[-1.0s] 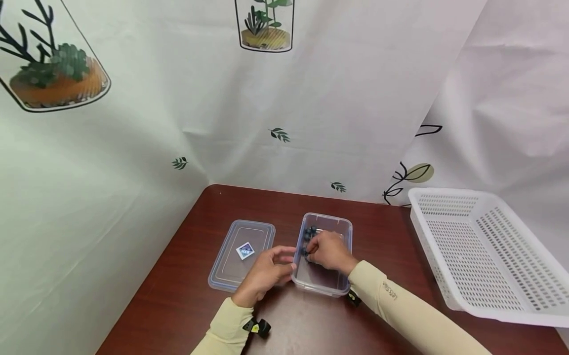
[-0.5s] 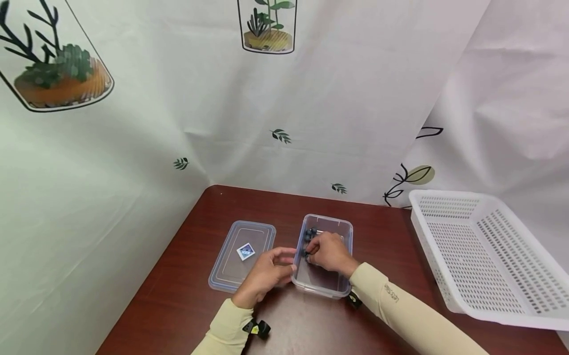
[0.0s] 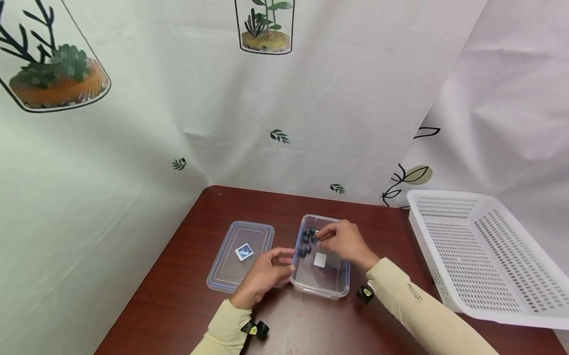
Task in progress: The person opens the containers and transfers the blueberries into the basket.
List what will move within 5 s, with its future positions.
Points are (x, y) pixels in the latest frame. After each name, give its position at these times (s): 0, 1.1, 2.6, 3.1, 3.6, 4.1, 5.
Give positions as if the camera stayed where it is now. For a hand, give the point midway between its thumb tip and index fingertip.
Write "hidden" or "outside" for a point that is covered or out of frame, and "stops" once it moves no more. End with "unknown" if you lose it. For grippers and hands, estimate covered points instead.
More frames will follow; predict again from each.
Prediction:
blueberry: (316, 238) (437, 219) hidden (490, 267) stops
right hand: (315, 244) (439, 221) (376, 208) (333, 222) (311, 238) (306, 248) (298, 257)

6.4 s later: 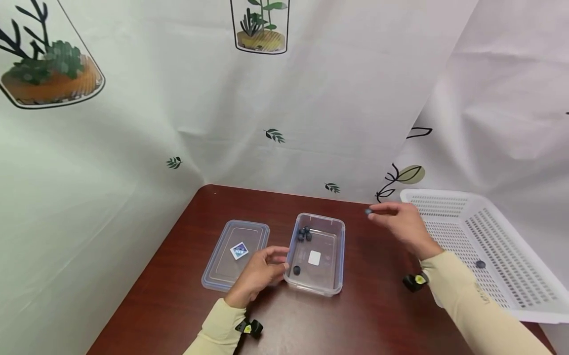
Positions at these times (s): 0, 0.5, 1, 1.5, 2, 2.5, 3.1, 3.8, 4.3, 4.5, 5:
blueberry: (368, 212) (433, 226) (454, 234) hidden hidden hidden hidden hidden hidden hidden hidden
right hand: (368, 214) (434, 229) (452, 237) (450, 238) (424, 224) (369, 209) (327, 220) (307, 234) (304, 237) stops

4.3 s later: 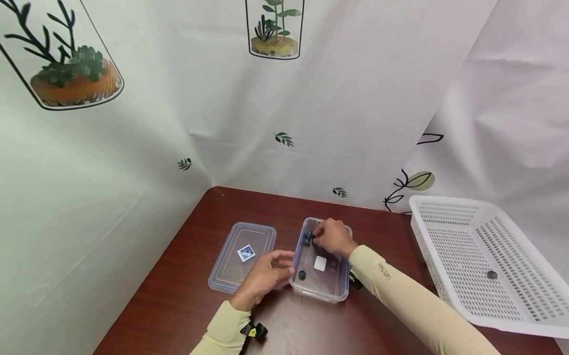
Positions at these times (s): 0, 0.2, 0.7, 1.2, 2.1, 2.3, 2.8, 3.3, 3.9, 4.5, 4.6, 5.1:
blueberry: (315, 241) (314, 242) (314, 242) (326, 228) (379, 223) (399, 226) (451, 236) (456, 242) (485, 267) stops
right hand: (311, 241) (310, 242) (310, 241) (323, 228) (376, 224) (396, 227) (449, 236) (458, 238) (426, 225) (353, 222) (343, 225) (315, 235)

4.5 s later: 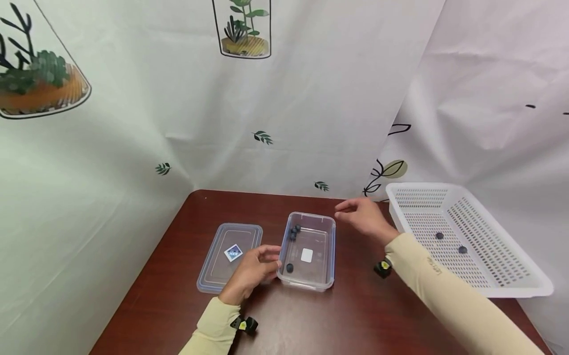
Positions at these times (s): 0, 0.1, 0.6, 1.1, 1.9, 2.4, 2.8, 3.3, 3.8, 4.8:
blueberry: (293, 237) (293, 237) (293, 237) (293, 237) (291, 240) (291, 239) (298, 225) (322, 215) (355, 201) (437, 212)
right hand: (334, 214) (325, 217) (299, 229) (292, 237) (286, 242) (286, 240) (295, 225) (317, 216) (355, 203) (439, 213)

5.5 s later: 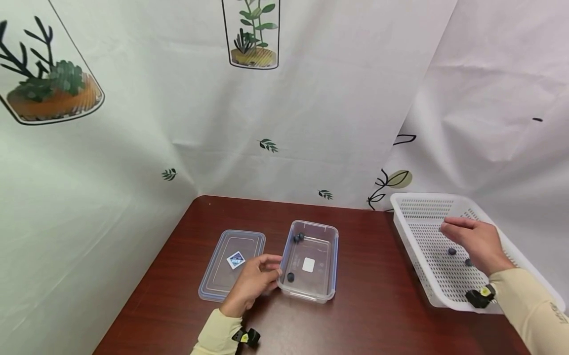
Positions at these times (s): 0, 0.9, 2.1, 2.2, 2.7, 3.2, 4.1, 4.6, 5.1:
blueberry: (291, 277) (291, 277) (291, 277) (291, 277) (291, 277) (289, 280) (308, 247) (352, 224) (416, 225)
right hand: (440, 224) (356, 219) (289, 269) (288, 272) (283, 282) (283, 284) (305, 249) (351, 225) (417, 226)

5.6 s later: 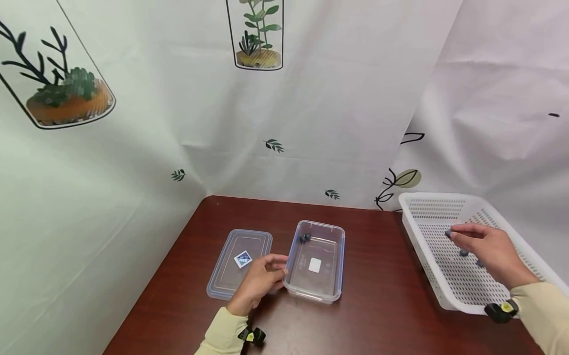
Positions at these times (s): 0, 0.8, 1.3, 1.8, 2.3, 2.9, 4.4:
blueberry: (448, 234) (439, 269) stops
right hand: (450, 234) (425, 224) (355, 217) (307, 223) (302, 234) (299, 241) (295, 245)

